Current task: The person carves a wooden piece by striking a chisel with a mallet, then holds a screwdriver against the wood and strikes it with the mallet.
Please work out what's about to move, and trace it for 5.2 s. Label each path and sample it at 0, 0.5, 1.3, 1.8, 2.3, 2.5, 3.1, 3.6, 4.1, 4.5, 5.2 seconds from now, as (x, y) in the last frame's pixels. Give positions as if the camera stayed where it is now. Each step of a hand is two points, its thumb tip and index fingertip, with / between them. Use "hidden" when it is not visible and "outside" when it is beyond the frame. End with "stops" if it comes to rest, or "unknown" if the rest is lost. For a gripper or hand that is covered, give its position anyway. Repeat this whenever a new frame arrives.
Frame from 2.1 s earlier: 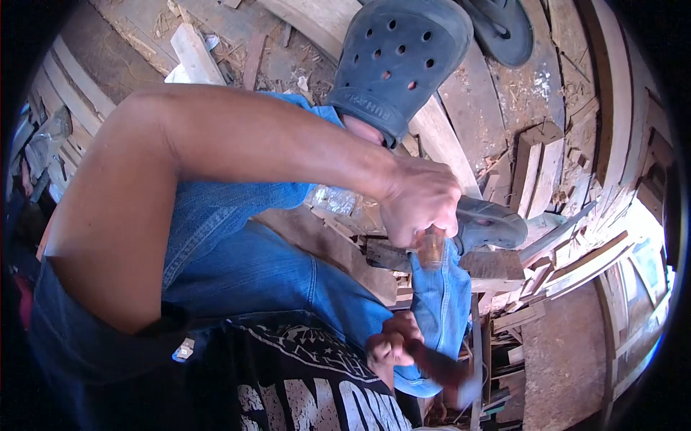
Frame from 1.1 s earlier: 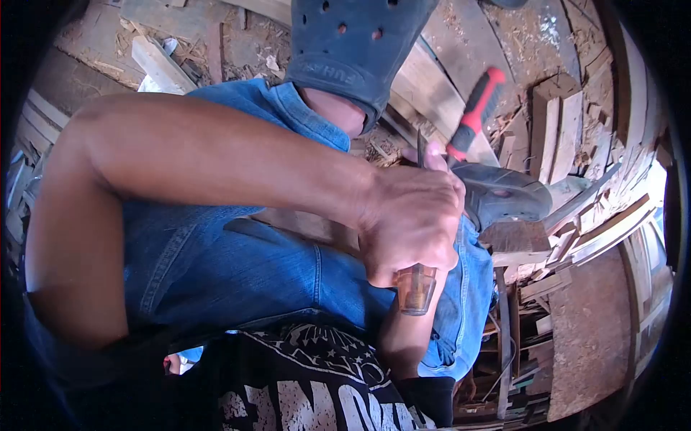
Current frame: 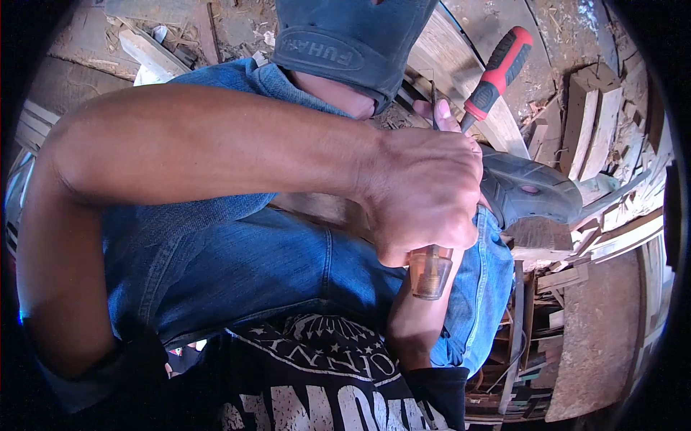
left hand: (400, 239)/(431, 231) (398, 236)/(426, 230) (396, 243)/(430, 229) (401, 245)/(422, 219) (405, 234)/(424, 220) (404, 233)/(423, 219) (409, 237)/(426, 219) stops
right hand: (441, 103)/(424, 116) (443, 101)/(425, 113) (447, 98)/(425, 107) (440, 106)/(424, 116) (445, 109)/(430, 123) (448, 107)/(437, 128) (447, 107)/(436, 127) (449, 105)/(433, 118) (453, 105)/(434, 113) (447, 104)/(426, 113) (445, 106)/(424, 113)

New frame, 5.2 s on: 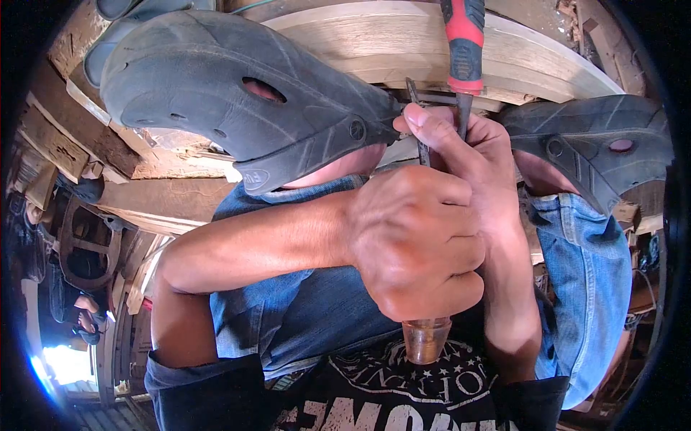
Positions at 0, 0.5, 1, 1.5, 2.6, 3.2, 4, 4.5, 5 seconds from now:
chisel with translucent amber handle: (425, 337) (422, 341) (424, 340) (425, 340) (424, 338) (437, 346) stops
tool with red and black handle: (465, 54) (461, 54) (461, 53) (463, 52) (467, 51) (482, 59) (469, 53) stops
left hand: (433, 275)/(436, 261) (414, 285)/(421, 269) (418, 282)/(424, 265) (421, 283)/(426, 266) (403, 262)/(425, 265) (427, 303)/(446, 278) (431, 287)/(441, 267) stops
right hand: (414, 111)/(405, 131) (409, 111)/(404, 138) (408, 108)/(398, 128) (411, 107)/(399, 126) (411, 104)/(405, 130) (423, 121)/(421, 144) (414, 103)/(405, 126) stops

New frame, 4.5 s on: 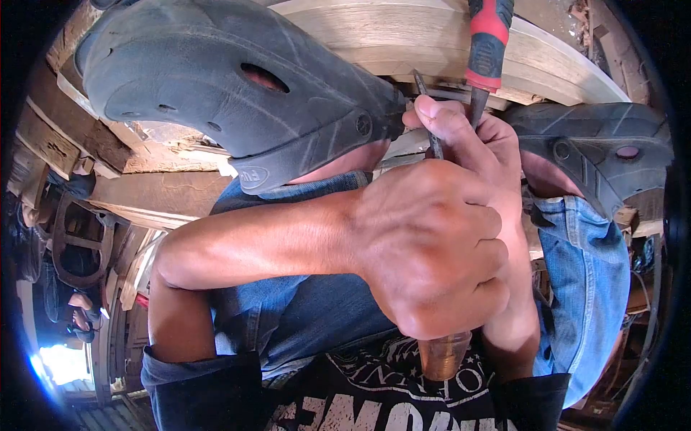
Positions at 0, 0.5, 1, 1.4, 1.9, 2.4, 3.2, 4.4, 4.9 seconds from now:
chisel with translucent amber handle: (443, 353) (443, 354) (442, 354) (442, 354) (444, 349) (457, 317) (460, 311) (437, 359) (438, 356)
tool with red and black handle: (486, 51) (490, 50) (487, 50) (486, 49) (487, 48) (557, 349) (467, 343) (506, 59) (496, 49)
left hand: (444, 295)/(448, 272) (442, 294)/(451, 271) (439, 294)/(452, 275) (441, 295)/(452, 272) (440, 298)/(453, 270) (426, 296)/(445, 273) (425, 284)/(440, 276) (419, 319)/(453, 298) (420, 318)/(446, 270)
right hand: (426, 98)/(415, 123) (427, 96)/(416, 121) (426, 96)/(415, 121) (425, 98)/(415, 121) (427, 98)/(422, 129) (495, 344)/(496, 334) (458, 350)/(480, 350) (443, 138)/(430, 156) (437, 124)/(426, 131)

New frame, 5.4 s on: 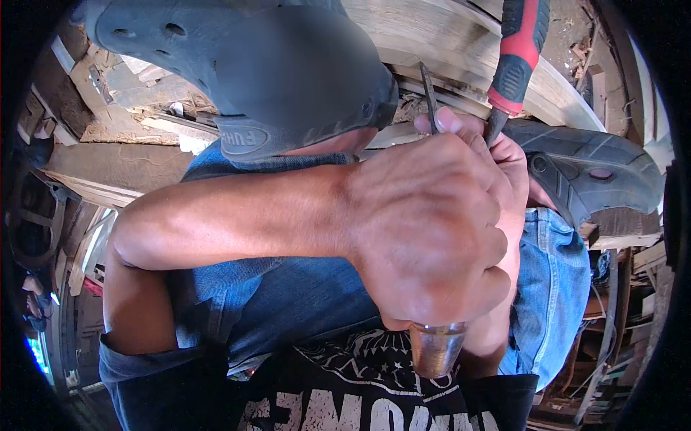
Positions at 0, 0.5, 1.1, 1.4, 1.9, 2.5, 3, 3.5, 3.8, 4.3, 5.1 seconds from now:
chisel with translucent amber handle: (436, 346) (440, 343) (447, 305) (448, 305) (444, 306) (428, 362) (431, 357) (434, 351) (436, 350) (429, 346) (427, 339)
tool with red and black handle: (515, 65) (571, 115) (444, 340) (432, 393) (422, 339) (600, 166) (511, 79) (512, 79) (511, 76) (518, 73) (513, 79)
left hand: (418, 305)/(441, 261) (409, 273)/(437, 262) (415, 272)/(443, 263) (412, 272)/(445, 265) (417, 282)/(450, 268) (410, 304)/(440, 297) (410, 280)/(436, 260) (415, 273)/(445, 257) (414, 281)/(446, 263) (429, 279)/(444, 263) (411, 270)/(435, 259)
right hand: (448, 117)/(436, 128) (511, 175)/(489, 207) (451, 341)/(473, 337) (446, 351)/(471, 344) (452, 335)/(479, 333) (501, 207)/(482, 204) (431, 130)/(415, 135) (455, 118)/(437, 128) (444, 113)/(429, 126) (443, 118)/(426, 128) (443, 120)/(423, 134)

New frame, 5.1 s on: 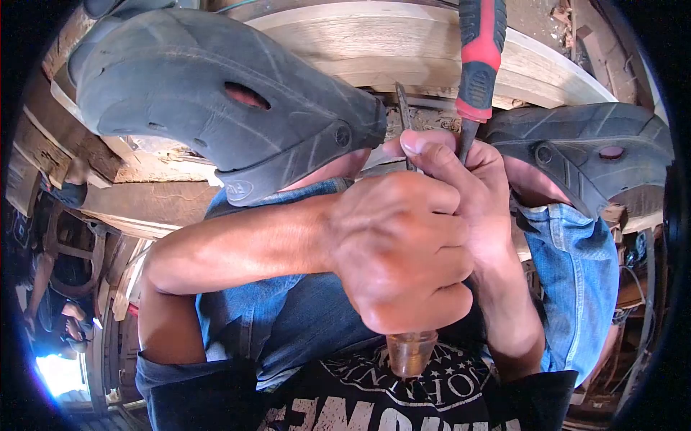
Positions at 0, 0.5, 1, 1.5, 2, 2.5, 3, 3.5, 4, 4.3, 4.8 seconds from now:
chisel with translucent amber handle: (410, 350) (447, 328) (453, 322) (455, 317) (452, 316) (442, 344) (379, 425) outside outside (332, 377) (361, 336)
tool with red and black handle: (478, 71) (613, 249) (499, 350) (510, 332) (526, 332) (535, 406) (526, 423) (508, 428) (535, 390) (545, 318) (424, 135)
left hand: (401, 285)/(417, 274) (421, 296)/(436, 278) (419, 287)/(432, 277) (421, 285)/(428, 277) (422, 284)/(429, 278) (424, 328)/(422, 329) (366, 417)/(376, 425) outside outside (360, 368)/(323, 365) (357, 311)/(354, 299)
right hand: (413, 134)/(395, 153) (562, 309)/(506, 292) (454, 349)/(476, 337) (461, 343)/(483, 342) (480, 342)/(487, 344) (480, 393)/(492, 364) (486, 417)/(480, 392) (479, 412)/(475, 401) (475, 384)/(477, 375) (489, 362)/(470, 335) (379, 194)/(368, 210)

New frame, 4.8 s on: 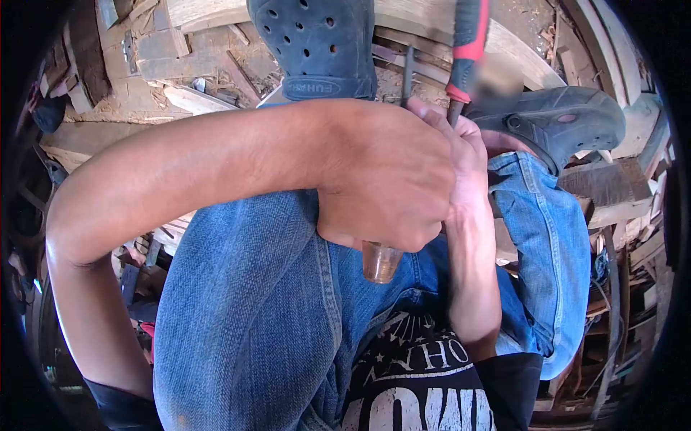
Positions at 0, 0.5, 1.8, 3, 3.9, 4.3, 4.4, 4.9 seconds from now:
chisel with translucent amber handle: (381, 259) (386, 233) (387, 211) (392, 211) (394, 211) (396, 211) (402, 209) (435, 190)
tool with red and black handle: (466, 56) (480, 42) (463, 38) (463, 37) (466, 37) (464, 38) (468, 36) (464, 237)
left hand: (379, 223)/(386, 198) (372, 211)/(385, 183) (393, 187)/(401, 165) (393, 186)/(405, 167) (390, 188)/(402, 168) (387, 187)/(403, 167) (384, 187)/(407, 170) (408, 186)/(426, 169)
right hand: (421, 99)/(404, 117) (419, 80)/(404, 78) (417, 77)/(402, 75) (417, 73)/(401, 75) (419, 72)/(403, 74) (420, 71)/(404, 75) (427, 68)/(411, 78) (467, 278)/(478, 273)

